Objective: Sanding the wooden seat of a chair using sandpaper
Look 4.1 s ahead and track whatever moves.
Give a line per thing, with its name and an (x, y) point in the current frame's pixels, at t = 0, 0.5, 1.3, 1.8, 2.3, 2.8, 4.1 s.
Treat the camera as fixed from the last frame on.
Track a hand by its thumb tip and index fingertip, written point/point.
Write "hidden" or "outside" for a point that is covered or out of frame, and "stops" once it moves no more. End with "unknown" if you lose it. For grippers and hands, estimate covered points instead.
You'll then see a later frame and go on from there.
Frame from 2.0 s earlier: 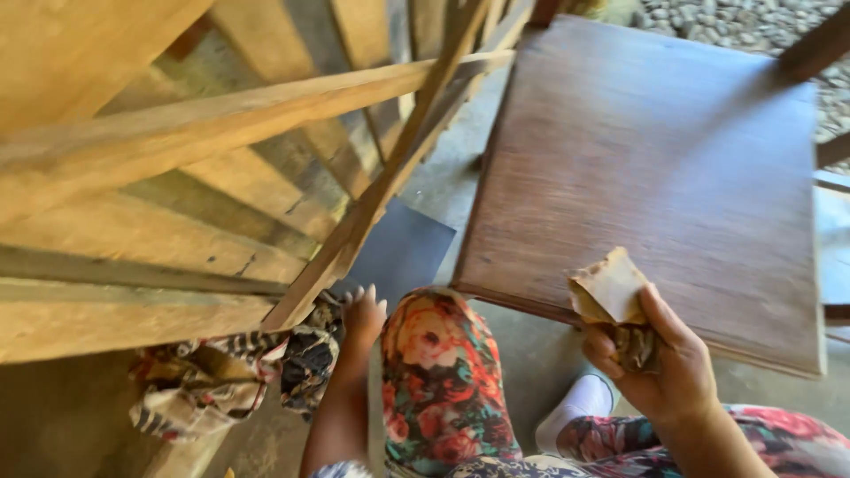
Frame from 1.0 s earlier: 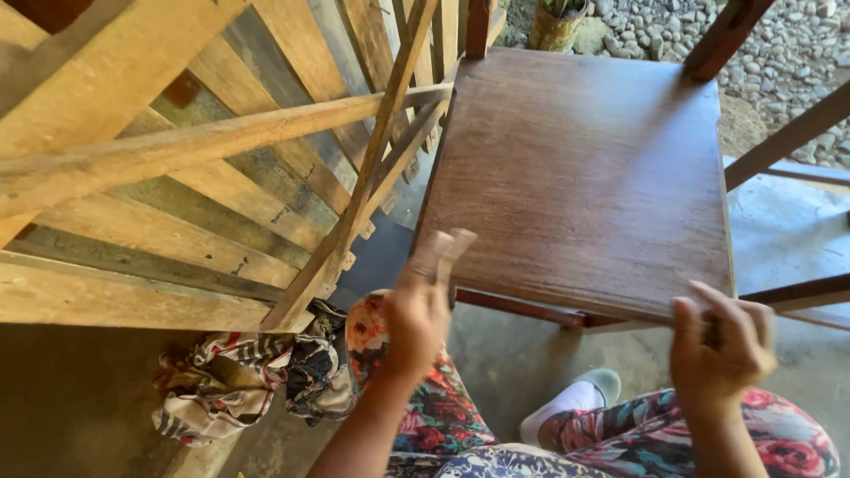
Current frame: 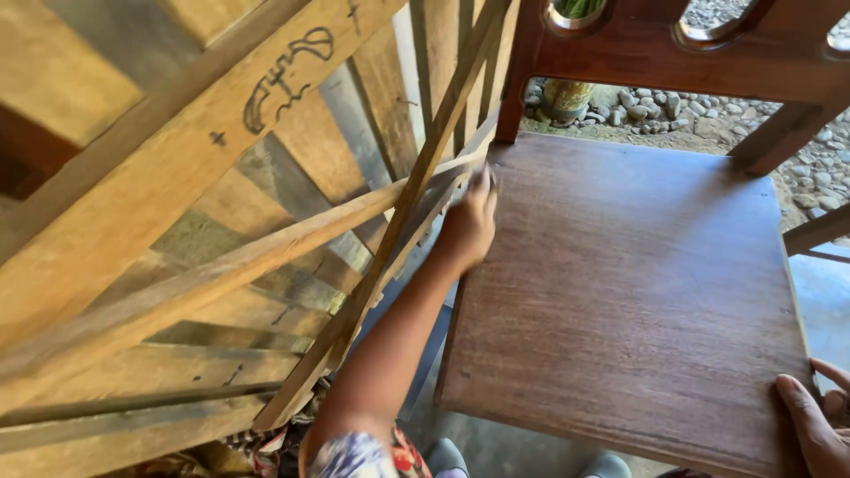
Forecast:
folded tan sandpaper piece: (478, 173) (490, 160) (466, 166) (475, 151) (470, 183) (476, 163) hidden
crumpled brown sandpaper wad: (834, 405) (826, 387) (819, 372) (817, 367) (817, 368) (805, 354) (818, 360)
left hand: (493, 193)/(485, 168) (503, 174)/(478, 150) (480, 178)/(476, 156) (491, 162)/(488, 141) (485, 195)/(485, 181) (493, 177)/(491, 153) (482, 232)/(485, 198)
right hand: (790, 385)/(817, 363) (786, 371)/(810, 343) (778, 359)/(798, 332) (783, 362)/(800, 333) (780, 355)/(795, 333) (774, 343)/(789, 326) (781, 347)/(799, 322)

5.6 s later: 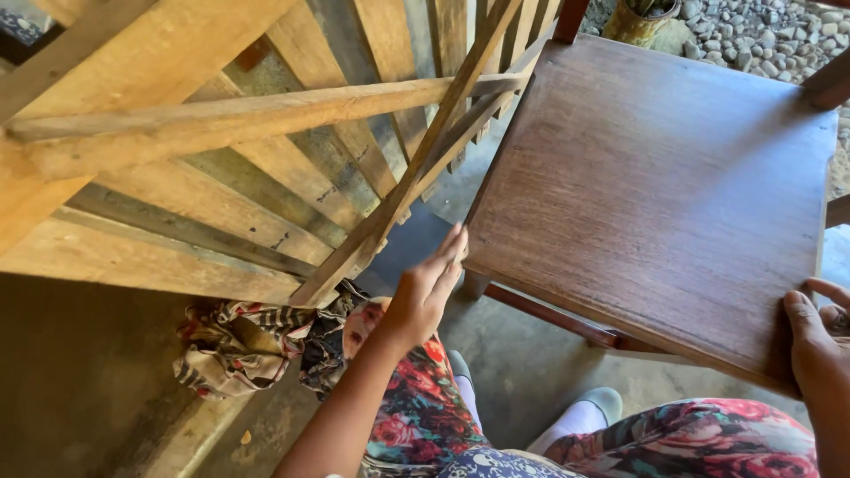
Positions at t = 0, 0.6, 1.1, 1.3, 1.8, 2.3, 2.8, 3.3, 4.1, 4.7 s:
folded tan sandpaper piece: hidden hidden hidden (469, 222) (463, 219) (457, 241) (458, 240) (521, 262) hidden hidden
left hand: (462, 261)/(468, 224) (502, 176)/(510, 153) (500, 189)/(509, 153) (462, 238)/(472, 205) (458, 235)/(464, 207) (455, 254)/(455, 219) (460, 253)/(456, 221) (520, 304)/(516, 266) (603, 346)/(621, 324) (703, 386)/(722, 387)
right hand: (801, 295)/(816, 278) (836, 321)/(823, 307) (818, 326)/(824, 316) (811, 321)/(818, 309) (811, 323)/(808, 308) (811, 316)/(800, 301) (810, 321)/(798, 307) (802, 311)/(794, 301) (783, 317)/(772, 298) (777, 313)/(765, 287)

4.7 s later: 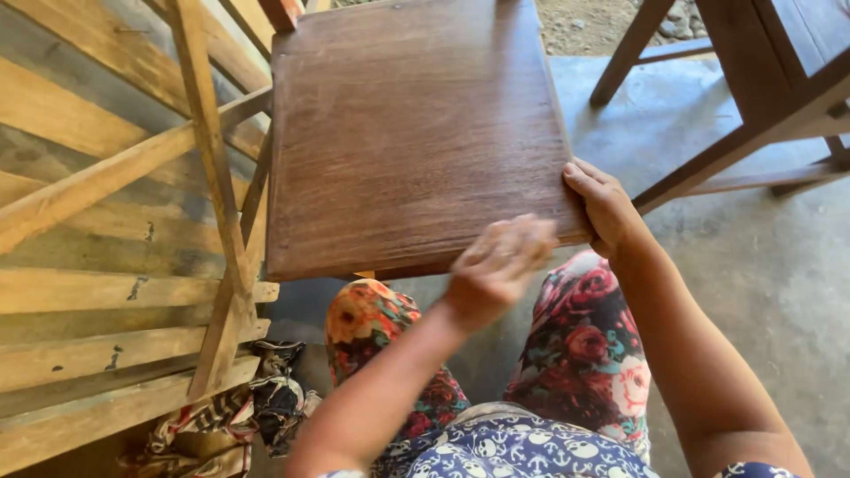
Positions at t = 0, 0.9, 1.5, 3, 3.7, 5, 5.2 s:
folded tan sandpaper piece: hidden (371, 249) (326, 249) hidden hidden hidden hidden
left hand: (535, 254)/(547, 246) (416, 273)/(393, 247) (393, 266)/(336, 244) (513, 199)/(494, 158) (426, 154)/(411, 139) (360, 38)/(343, 49) (425, 17)/(416, 19)
right hand: (570, 169)/(560, 154) (585, 159)/(577, 151) (589, 162)/(575, 152) (540, 186)/(533, 179) (554, 203)/(535, 171) stops

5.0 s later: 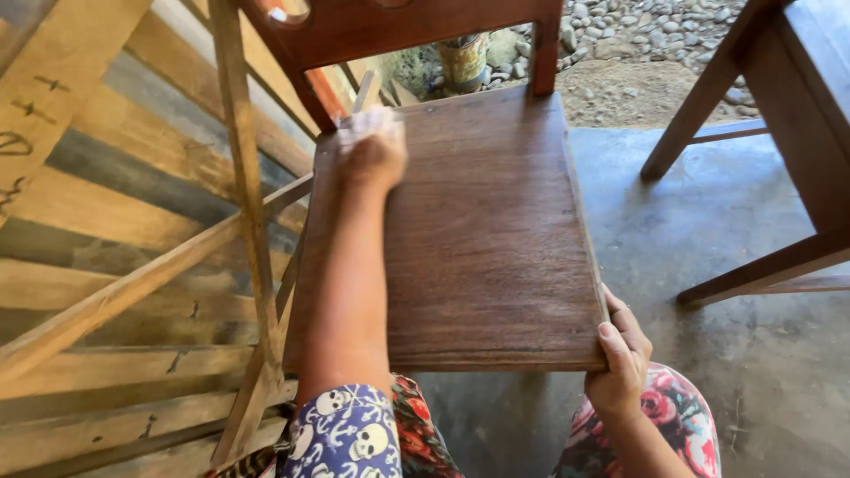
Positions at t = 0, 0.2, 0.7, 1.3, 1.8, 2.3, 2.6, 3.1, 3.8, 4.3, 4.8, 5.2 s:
left hand: (408, 125)/(391, 129) (475, 106)/(466, 105) (477, 99)/(464, 97) (454, 115)/(445, 127) (560, 129)/(548, 98) (507, 132)/(497, 112) (451, 107)/(436, 115) (396, 114)/(383, 113) (520, 124)/(497, 126) (393, 142)/(364, 133) (409, 150)/(384, 139) (577, 154)/(557, 122)
right hand: (608, 332)/(597, 287) (605, 333)/(592, 286) (601, 328)/(593, 282) (598, 327)/(591, 284) (595, 326)/(587, 281) (602, 330)/(593, 285) (613, 331)/(602, 285) (622, 340)/(615, 290) (622, 329)/(612, 281) (621, 326)/(609, 276) (620, 324)/(614, 274) (607, 319)/(603, 270)

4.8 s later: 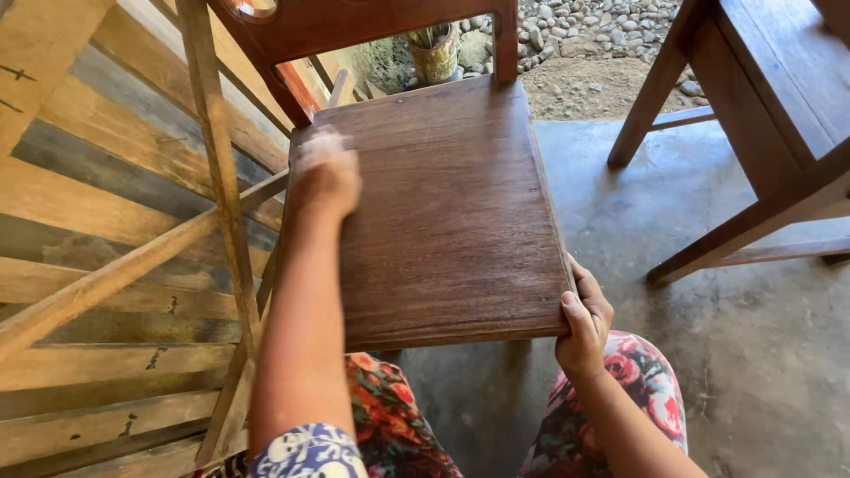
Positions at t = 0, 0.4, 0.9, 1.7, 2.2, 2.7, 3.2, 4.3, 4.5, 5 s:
folded tan sandpaper piece: hidden hidden hidden hidden (349, 154) (429, 202) (459, 221) (488, 103) (492, 83) (503, 97)
crumpled brown sandpaper wad: hidden hidden hidden hidden (569, 294) (421, 243) (293, 199) hidden hidden (296, 203)
left hand: (367, 146)/(343, 136) (525, 141)/(506, 111) (468, 134)/(451, 128) (526, 148)/(513, 121) (378, 182)/(359, 164) (390, 261)/(414, 218) (266, 173)/(291, 178) (296, 180)/(315, 190) (297, 182)/(314, 191) (304, 186)/(317, 194)
right hand: (562, 299)/(559, 253) (550, 295)/(549, 250) (552, 296)/(550, 250) (532, 284)/(532, 240) (592, 270)/(580, 238) (404, 282)/(392, 231) (445, 236)/(459, 191) (483, 126)/(509, 119) (477, 92)/(492, 97) (494, 102)/(492, 120)

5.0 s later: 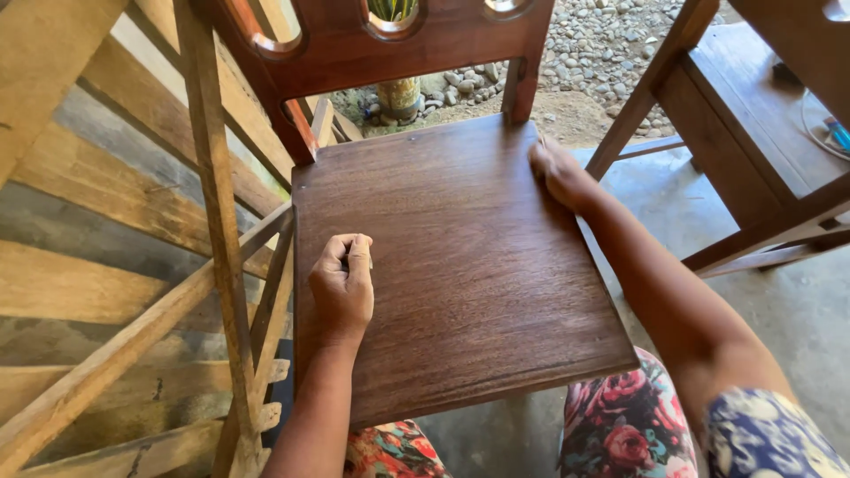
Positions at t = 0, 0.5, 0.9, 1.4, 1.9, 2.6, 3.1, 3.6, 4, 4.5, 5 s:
folded tan sandpaper piece: (539, 138) (538, 146) (520, 157) (524, 154) (521, 152) hidden hidden hidden (569, 201) (584, 231) (563, 189)
right hand: (530, 143)/(523, 160) (534, 161)/(540, 132) (520, 157)/(531, 122) (522, 141)/(528, 113) (520, 139)/(532, 112) (529, 170)/(546, 139) (516, 156)/(535, 120) (521, 127)/(512, 138) (566, 208)/(557, 178) (585, 249)/(577, 209) (556, 209)/(559, 169)

